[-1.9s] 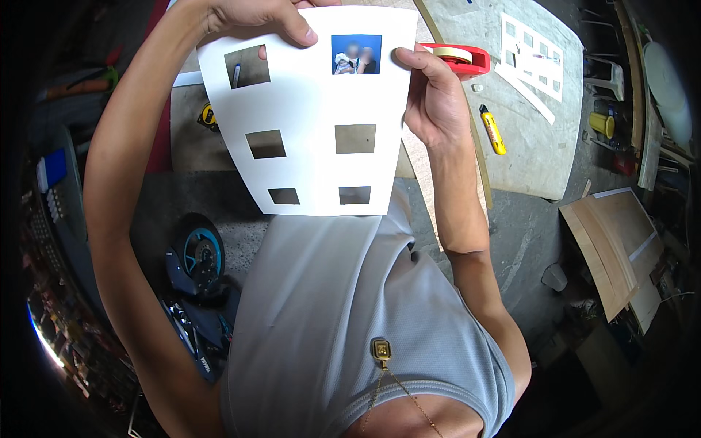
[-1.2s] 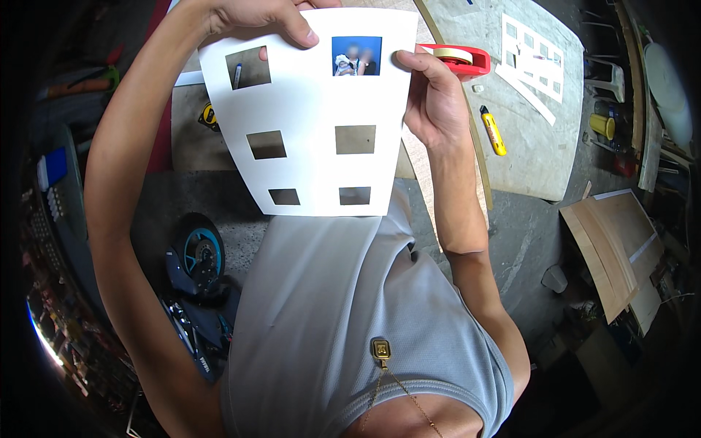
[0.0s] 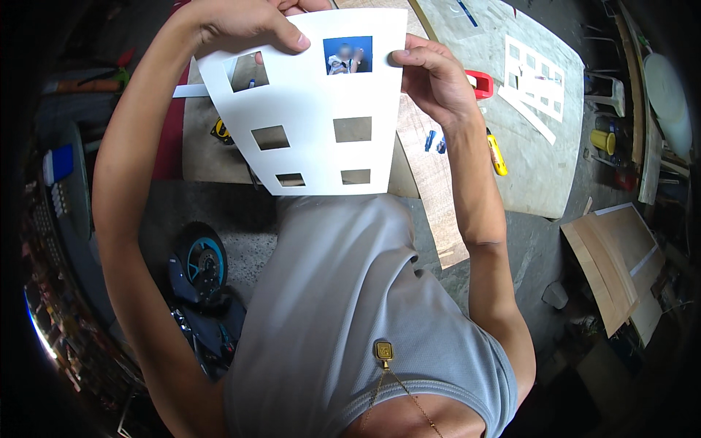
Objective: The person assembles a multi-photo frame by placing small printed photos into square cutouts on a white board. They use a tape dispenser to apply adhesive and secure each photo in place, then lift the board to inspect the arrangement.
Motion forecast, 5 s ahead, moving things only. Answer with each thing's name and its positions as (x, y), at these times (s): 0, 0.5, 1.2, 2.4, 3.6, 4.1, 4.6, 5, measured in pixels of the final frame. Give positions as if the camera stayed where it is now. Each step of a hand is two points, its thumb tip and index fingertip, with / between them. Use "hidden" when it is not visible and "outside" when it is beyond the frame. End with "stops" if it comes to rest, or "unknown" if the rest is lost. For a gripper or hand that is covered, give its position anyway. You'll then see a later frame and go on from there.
small photo of people on blue background: (348, 56) (349, 65) stops
right hand: (397, 57)/(375, 47) (388, 63)/(371, 55) (387, 62)/(368, 56) (386, 64)/(371, 58) stops

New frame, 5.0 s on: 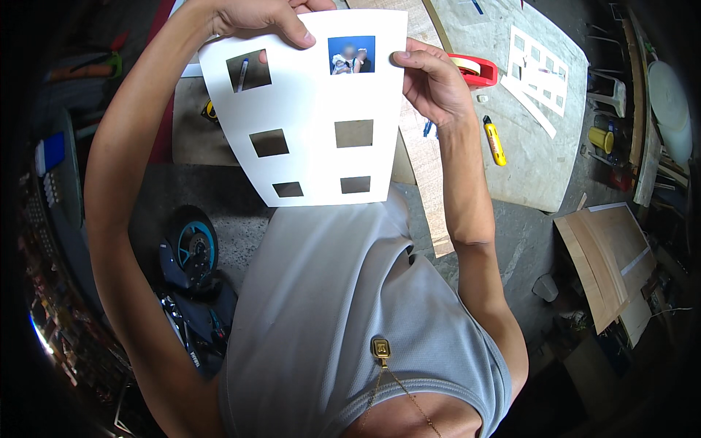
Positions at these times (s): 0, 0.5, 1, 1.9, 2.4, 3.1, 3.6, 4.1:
white board with square cutouts: (309, 114) (310, 114) (309, 115) (309, 108) (304, 46) (292, 70) (304, 93) (304, 93)
small photo of people on blue background: (352, 55) (352, 54) (352, 55) (357, 49) (337, 16) (312, 98) (314, 133) (313, 134)
left hand: (295, 49)/(316, 25) (292, 42)/(312, 20) (296, 53)/(318, 28) (297, 46)/(316, 30) (285, 14)/(302, 1) (275, 120)/(287, 107) (291, 153)/(302, 141) (287, 156)/(302, 143)
right hand: (399, 56)/(381, 47) (401, 55)/(380, 44) (401, 55)/(379, 45) (407, 55)/(383, 39) (383, 23)/(366, 12) (340, 120)/(317, 111) (340, 151)/(321, 144) (333, 149)/(320, 144)

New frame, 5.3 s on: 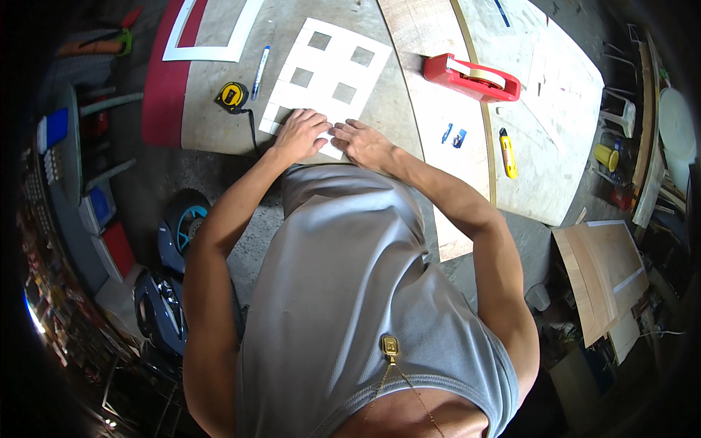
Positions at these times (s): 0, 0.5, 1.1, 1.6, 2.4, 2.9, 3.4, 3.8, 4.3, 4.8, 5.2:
strip of clear tape: hidden hidden hidden (447, 70) (334, 139) (347, 128) (345, 124) (346, 128) hidden hidden hidden
right hand: (350, 153)/(333, 139) (459, 75)/(452, 78) (455, 65)/(445, 66) (439, 67)/(430, 74) (338, 139)/(344, 137) (335, 144)/(356, 119) (339, 144)/(356, 115) (339, 141)/(359, 118) (336, 140)/(364, 125) (340, 143)/(365, 125) (338, 137)/(368, 118)

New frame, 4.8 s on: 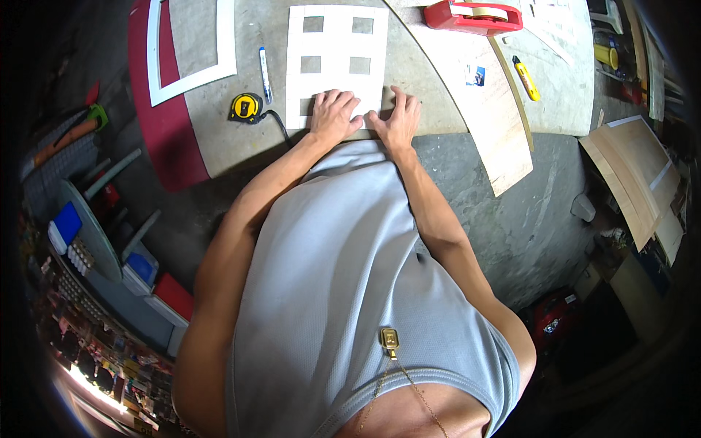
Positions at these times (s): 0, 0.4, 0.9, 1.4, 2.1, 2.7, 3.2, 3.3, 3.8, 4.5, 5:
strip of clear tape: hidden hidden hidden hidden hidden hidden (377, 86) (366, 108) (362, 107) (363, 106) (361, 98)
left hand: (358, 117)/(358, 102) (359, 117)/(357, 102) (358, 117)/(356, 102) (357, 116)/(357, 101) (350, 117)/(350, 101) (354, 118)/(354, 103) (355, 118)/(354, 101) (354, 119)/(355, 101) (348, 117)/(354, 100) stops
right hand: (374, 112)/(393, 87) (370, 107)/(394, 80) (371, 110)/(394, 85) (384, 147)/(395, 129) (453, 19)/(447, 22) (438, 5)/(431, 7) (385, 78)/(384, 86) (369, 100)/(368, 108) (365, 105)/(364, 112) (366, 106)/(365, 109) (351, 111)/(372, 83)

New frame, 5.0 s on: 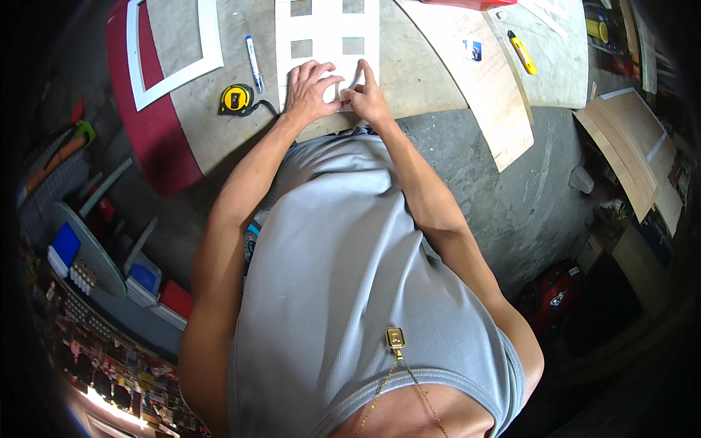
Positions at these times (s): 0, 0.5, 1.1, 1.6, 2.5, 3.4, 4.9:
right hand: (345, 94)/(364, 64) (347, 89)/(365, 61) (346, 87)/(366, 70) (346, 97)/(361, 85) (344, 100)/(347, 100) (389, 46)/(395, 46) (398, 45)/(402, 48)

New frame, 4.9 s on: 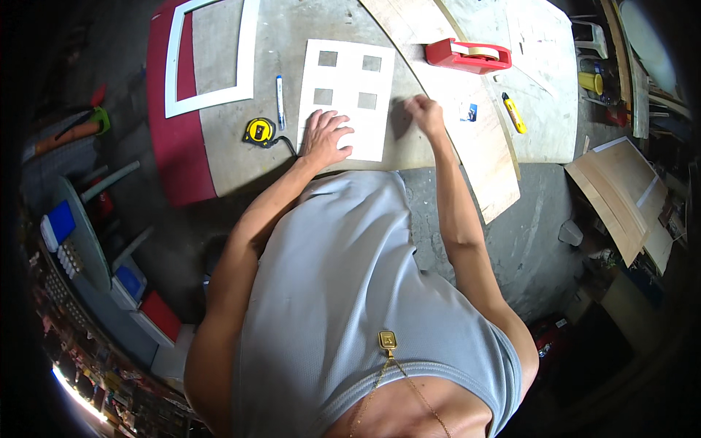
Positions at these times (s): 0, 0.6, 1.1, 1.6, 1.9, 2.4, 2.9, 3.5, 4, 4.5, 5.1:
strip of clear tape: (403, 104) (360, 116) (363, 114) hidden hidden hidden hidden hidden hidden hidden hidden
strip of clear tape: hidden hidden hidden hidden hidden hidden (435, 58) (362, 140) (363, 147) (361, 146) hidden
left hand: (349, 148)/(350, 134) (359, 122)/(354, 119) (358, 122)/(352, 122) (362, 127)/(355, 114) (365, 128)/(359, 116) (367, 127)/(359, 116) (350, 124)/(357, 117) (360, 141)/(354, 136) (359, 145)/(351, 143) (358, 144)/(348, 145) (354, 142)/(342, 136)
right hand: (406, 101)/(409, 104) (367, 128)/(359, 118) (368, 124)/(369, 112) (382, 121)/(387, 108) (451, 52)/(453, 59) (466, 42)/(458, 41) (434, 58)/(434, 65) (364, 149)/(370, 142) (364, 145)/(366, 157) (363, 143)/(368, 144) (370, 144)/(379, 144)

